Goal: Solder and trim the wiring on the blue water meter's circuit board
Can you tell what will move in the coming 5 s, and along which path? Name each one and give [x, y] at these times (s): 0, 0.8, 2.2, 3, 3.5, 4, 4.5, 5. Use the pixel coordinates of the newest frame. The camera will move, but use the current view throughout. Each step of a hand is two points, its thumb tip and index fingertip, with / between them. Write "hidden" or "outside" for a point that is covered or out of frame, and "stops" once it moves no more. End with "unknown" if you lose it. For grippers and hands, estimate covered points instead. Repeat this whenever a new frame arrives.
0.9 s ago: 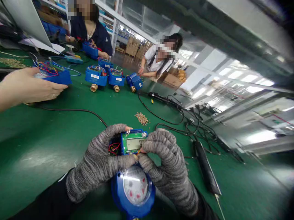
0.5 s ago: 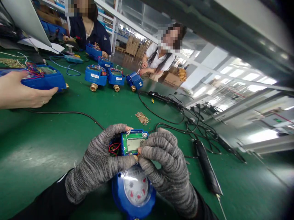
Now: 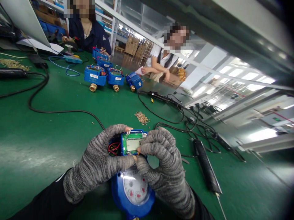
blue water meter with open LCD circuit board: [133, 173] [136, 172] [138, 170] [140, 172] [139, 174] [137, 175] [134, 177] [133, 175]
left hand: [136, 160]/[129, 131] [137, 159]/[130, 130] [136, 160]/[130, 130] [136, 157]/[132, 131] [138, 160]/[131, 133] [138, 163]/[134, 130] [134, 165]/[135, 130] [118, 152]/[118, 145]
right hand: [140, 155]/[142, 154] [132, 160]/[148, 128] [149, 162]/[154, 130] [160, 179]/[161, 153] [142, 166]/[141, 133] [136, 171]/[136, 132] [130, 167]/[134, 133] [129, 163]/[134, 135]

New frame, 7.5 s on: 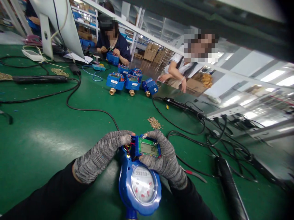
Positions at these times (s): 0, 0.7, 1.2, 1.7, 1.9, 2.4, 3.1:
left hand: [126, 139]/[131, 134] [150, 157]/[144, 135] [140, 155]/[136, 136] [145, 157]/[138, 138] [148, 158]/[138, 137] [147, 158]/[139, 138] [135, 158]/[147, 140]
right hand: [139, 158]/[147, 138] [138, 166]/[147, 136] [164, 176]/[168, 150] [159, 189]/[168, 162] [162, 176]/[166, 155] [147, 159]/[154, 140] [147, 158]/[153, 140]

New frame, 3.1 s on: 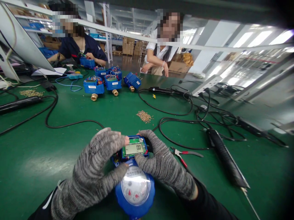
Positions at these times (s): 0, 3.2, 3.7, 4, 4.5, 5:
blue water meter with open LCD circuit board: [134, 174] hidden [136, 162] [136, 160] [133, 161] [131, 162]
black corded electric screwdriver: [226, 158] outside [227, 95] [197, 97] [199, 96] [272, 92]
right hand: [136, 156]/[138, 136] outside [219, 86]/[218, 89] [187, 92]/[190, 93] [184, 93]/[188, 95] [293, 76]/[252, 78]

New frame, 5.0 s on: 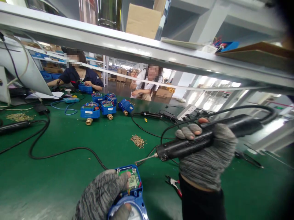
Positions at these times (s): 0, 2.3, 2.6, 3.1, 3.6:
blue water meter with open LCD circuit board: [128, 199] [129, 211] stops
black corded electric screwdriver: [209, 138] [233, 151] [213, 136] [179, 125] [210, 138]
left hand: [120, 202]/[122, 179] [118, 203]/[127, 186] [118, 205]/[127, 188] [119, 204]/[128, 186] [116, 206]/[125, 187]

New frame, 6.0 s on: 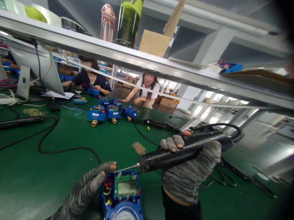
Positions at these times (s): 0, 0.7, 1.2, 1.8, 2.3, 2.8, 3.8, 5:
blue water meter with open LCD circuit board: [123, 203] [121, 209] [121, 210] [119, 212] [119, 209] [119, 214] [123, 209] [126, 200]
black corded electric screwdriver: [188, 151] [171, 152] [162, 139] [97, 130] [86, 132] hidden [205, 189] [226, 211]
left hand: [101, 175]/[111, 168] [107, 178]/[112, 176] [110, 202]/[115, 167] [110, 213]/[117, 179] [109, 214]/[117, 181] [110, 217]/[115, 181] [103, 182]/[103, 180] [108, 185]/[115, 179]
right hand: [219, 143]/[190, 136] [210, 148]/[181, 137] [204, 125]/[179, 125] [135, 110]/[133, 116] [124, 117]/[127, 119] [118, 119]/[116, 121] [195, 180]/[200, 182] unknown

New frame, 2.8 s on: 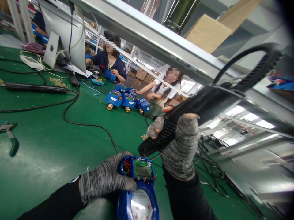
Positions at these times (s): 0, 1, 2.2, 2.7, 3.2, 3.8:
blue water meter with open LCD circuit board: [139, 189] [139, 187] [141, 180] [142, 191] [141, 189] [142, 192]
black corded electric screwdriver: hidden [210, 193] [228, 216] stops
left hand: [138, 190]/[136, 163] [125, 161]/[123, 159] [127, 164]/[133, 161] [125, 166]/[130, 165] [123, 169]/[131, 163] [128, 165]/[132, 159]
right hand: [188, 111]/[167, 111] [199, 183]/[202, 185] unknown

